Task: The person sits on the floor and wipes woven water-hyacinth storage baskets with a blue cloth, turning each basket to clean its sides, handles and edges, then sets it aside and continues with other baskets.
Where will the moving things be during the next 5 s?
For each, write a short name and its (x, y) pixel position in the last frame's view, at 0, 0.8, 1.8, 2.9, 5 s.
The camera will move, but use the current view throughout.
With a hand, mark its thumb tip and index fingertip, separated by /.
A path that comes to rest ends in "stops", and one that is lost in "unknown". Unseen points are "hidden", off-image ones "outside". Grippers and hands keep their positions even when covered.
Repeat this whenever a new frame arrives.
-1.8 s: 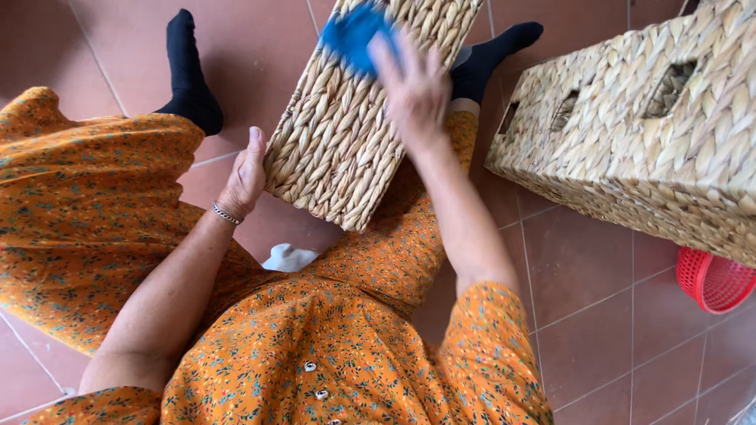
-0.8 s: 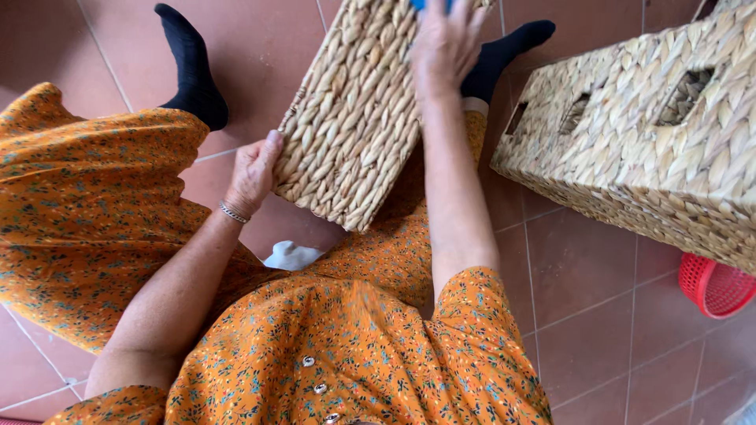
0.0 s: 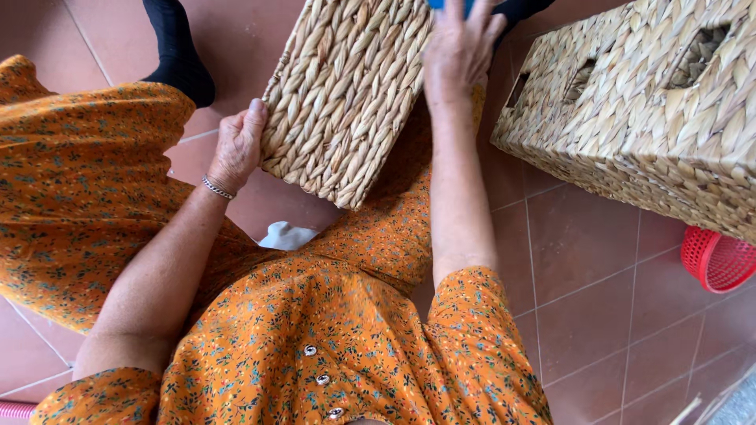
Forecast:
woven water-hyacinth basket: (352, 80) (349, 86) (356, 100) (361, 93) (351, 98)
blue cloth: (446, 5) (429, 30) (447, 52) (326, 174) hidden
left hand: (259, 104)/(275, 128) (259, 101)/(280, 122) (308, 110)/(325, 127) (301, 106)/(316, 106) (260, 102)/(284, 120)
right hand: outside (423, 21)/outside (434, 50)/(452, 20) (360, 197)/(346, 178) unknown

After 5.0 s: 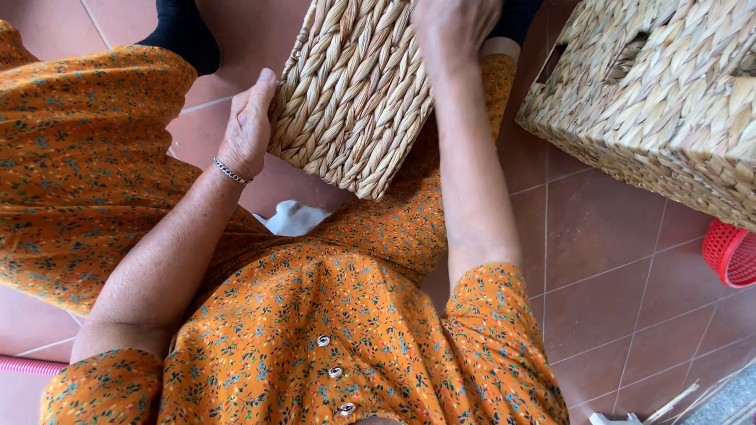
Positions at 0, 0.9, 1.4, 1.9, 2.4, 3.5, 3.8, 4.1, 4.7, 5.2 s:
woven water-hyacinth basket: (366, 68) (367, 67) (370, 63) (393, 47) (376, 50) (391, 44) (387, 47) (390, 39) (387, 40) (401, 30)
blue cloth: hidden (415, 16) (431, 7) (295, 144) hidden (344, 158) outside outside outside (324, 81)
left hand: (266, 72)/(293, 91) (286, 74)/(298, 91) (274, 70)/(291, 94) (230, 59)/(290, 76) (269, 69)/(287, 91) (286, 85)/(298, 94) (286, 88)/(298, 100) (287, 90)/(301, 98) (285, 91)/(297, 97) (288, 92)/(296, 105)

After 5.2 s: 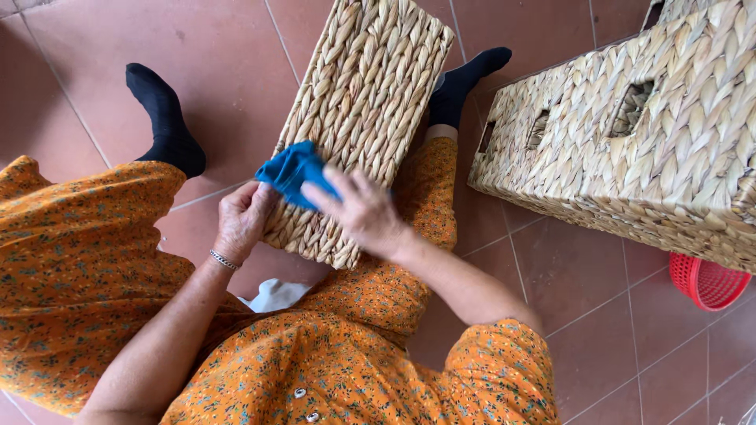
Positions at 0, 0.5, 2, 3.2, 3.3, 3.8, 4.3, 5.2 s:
woven water-hyacinth basket: (357, 128) (343, 131) (332, 142) (354, 123) (335, 133) (348, 170) (338, 181) (338, 150)
blue cloth: (295, 174) (395, 58) (417, 104) (399, 230) (394, 243) (268, 272) (381, 53) (266, 194)
left hand: (266, 184)/(275, 193) (256, 181)/(266, 188) (261, 172)/(269, 180) (205, 154)/(266, 140) (186, 160)/(243, 149) (220, 230)/(238, 214) (215, 210)/(251, 212) (195, 194)/(251, 213)
right hand: (334, 187)/(309, 173) (401, 91)/(402, 62) (410, 116)/(436, 93) (405, 233)/(422, 201) (404, 245)/(416, 213) (312, 315)/(289, 293) (380, 116)/(386, 72) (313, 226)/(286, 203)

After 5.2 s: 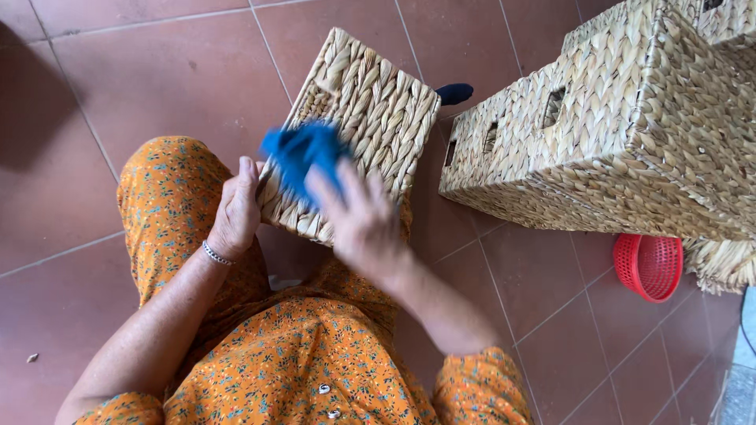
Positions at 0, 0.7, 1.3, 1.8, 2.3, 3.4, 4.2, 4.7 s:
woven water-hyacinth basket: (351, 136) (345, 153) (351, 154) (353, 146) (345, 149) (364, 134) (368, 147) (355, 161)
blue cloth: (305, 157) (358, 97) (414, 83) (333, 205) (366, 81) (324, 205) (345, 208) (394, 94)
left hand: (243, 165)/(279, 189) (253, 171)/(267, 198) (260, 178)/(267, 205) (261, 177)/(270, 198) (246, 166)/(272, 192) (270, 176)/(280, 201) (286, 180)/(292, 197) (276, 184)/(281, 202)
right hand: (337, 186)/(322, 161) (361, 133)/(361, 104) (410, 83)/(423, 58) (364, 233)/(354, 206) (364, 123)/(367, 91) (359, 226)/(340, 203) (370, 237)/(361, 209) (388, 126)/(401, 95)

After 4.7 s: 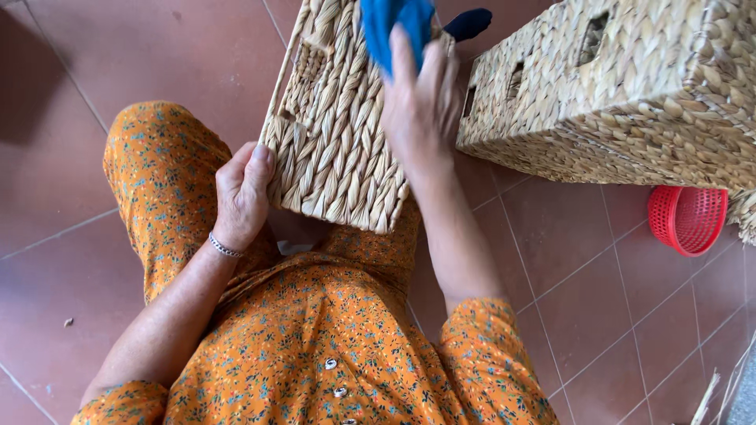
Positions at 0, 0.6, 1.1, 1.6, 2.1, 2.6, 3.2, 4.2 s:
woven water-hyacinth basket: (352, 116) (352, 117) (348, 114) (355, 110) (357, 98) (355, 104) (358, 101) (346, 107)
blue cloth: (393, 28) (393, 42) (354, 175) (415, 33) (283, 164) (334, 58) (404, 10) (392, 31)
left hand: (263, 147)/(273, 167) (264, 152)/(273, 173) (247, 146)/(254, 174) (255, 148)/(261, 177) (222, 135)/(281, 138) (259, 136)/(270, 166) (270, 148)/(281, 164) (253, 141)/(262, 166)
right hand: (390, 70)/(401, 28) (414, 60)/(428, 28) (382, 211)/(372, 176) (415, 34)/outside (327, 186)/(302, 163) (356, 96)/(348, 67) (403, 16)/outside (396, 68)/(408, 31)

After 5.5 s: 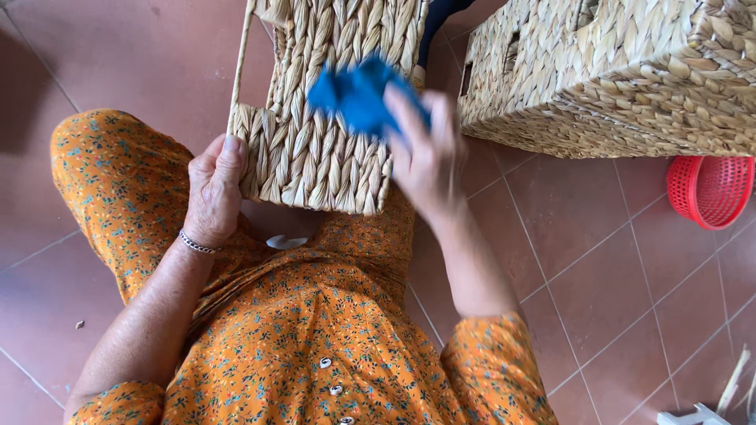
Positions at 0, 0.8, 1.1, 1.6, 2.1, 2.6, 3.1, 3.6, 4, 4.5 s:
woven water-hyacinth basket: (328, 92) (319, 90) (329, 88) (333, 86) (333, 86) (331, 86) (340, 69) (330, 78) (350, 79) (335, 95)
blue cloth: (364, 97) (369, 147) (402, 19) (303, 139) (305, 57) (285, 9) (273, 168) outside (309, 154) (327, 60)
left hand: (234, 140)/(248, 163) (220, 136)/(232, 163) (225, 138)/(236, 167) (213, 130)/(265, 153) (210, 123)/(265, 136) (208, 123)/(275, 120) (212, 122)/(270, 127) (239, 126)/(267, 139) (249, 135)/(275, 148) (230, 134)/(251, 160)
right hand: (391, 125)/(395, 91) (390, 180)/(392, 150) (415, 37)/outside (342, 155)/(325, 129) (330, 102)/(321, 63) (318, 27)/outside (313, 188)/(275, 171) outside (354, 172)/(333, 147) (351, 103)/(343, 66)

